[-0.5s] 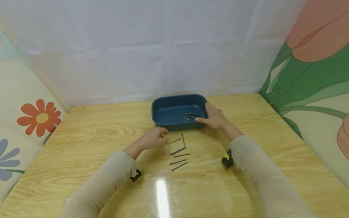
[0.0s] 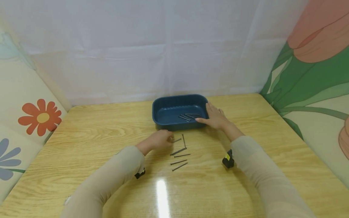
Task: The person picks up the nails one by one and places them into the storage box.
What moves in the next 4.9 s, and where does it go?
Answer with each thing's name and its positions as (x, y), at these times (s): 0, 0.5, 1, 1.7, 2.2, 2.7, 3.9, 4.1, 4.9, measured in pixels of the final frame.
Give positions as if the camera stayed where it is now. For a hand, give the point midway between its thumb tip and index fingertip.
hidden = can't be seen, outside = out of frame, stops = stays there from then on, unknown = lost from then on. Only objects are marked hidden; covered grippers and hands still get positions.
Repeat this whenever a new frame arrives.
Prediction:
dark metal nail: (176, 141) (177, 141) (178, 143) (177, 138) (178, 127) (174, 120) (176, 116) (176, 118) (175, 120)
left hand: (176, 142) (176, 146) (178, 147) (178, 140) (179, 130) (176, 121) stops

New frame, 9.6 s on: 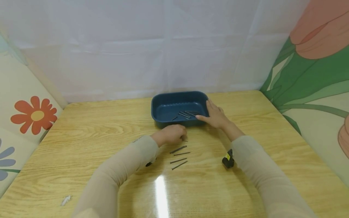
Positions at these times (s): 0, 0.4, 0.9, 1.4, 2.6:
dark metal nail: (184, 140) (182, 139) (181, 135) (178, 134) hidden
left hand: (186, 141) (184, 141) (185, 135) (186, 131) unknown

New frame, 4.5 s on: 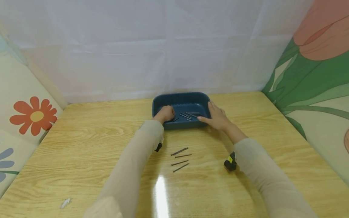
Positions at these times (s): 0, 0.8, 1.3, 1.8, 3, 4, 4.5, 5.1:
left hand: (177, 115) (177, 116) (176, 116) (179, 110) (191, 119) (182, 149) (180, 151) (179, 151)

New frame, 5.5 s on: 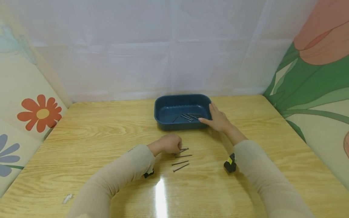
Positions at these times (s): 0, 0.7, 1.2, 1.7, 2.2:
dark metal nail: (182, 150) (183, 143) (184, 138) (183, 127) (180, 117)
left hand: (179, 151) (185, 145) (187, 140) (186, 128) (184, 117)

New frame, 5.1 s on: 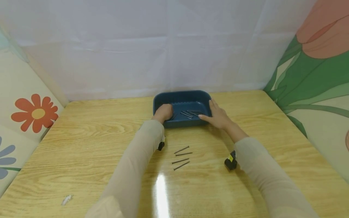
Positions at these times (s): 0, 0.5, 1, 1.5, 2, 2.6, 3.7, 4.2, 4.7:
left hand: (174, 113) (173, 113) (174, 113) (178, 111) (182, 109) (191, 116) (188, 134) (186, 144) (184, 150)

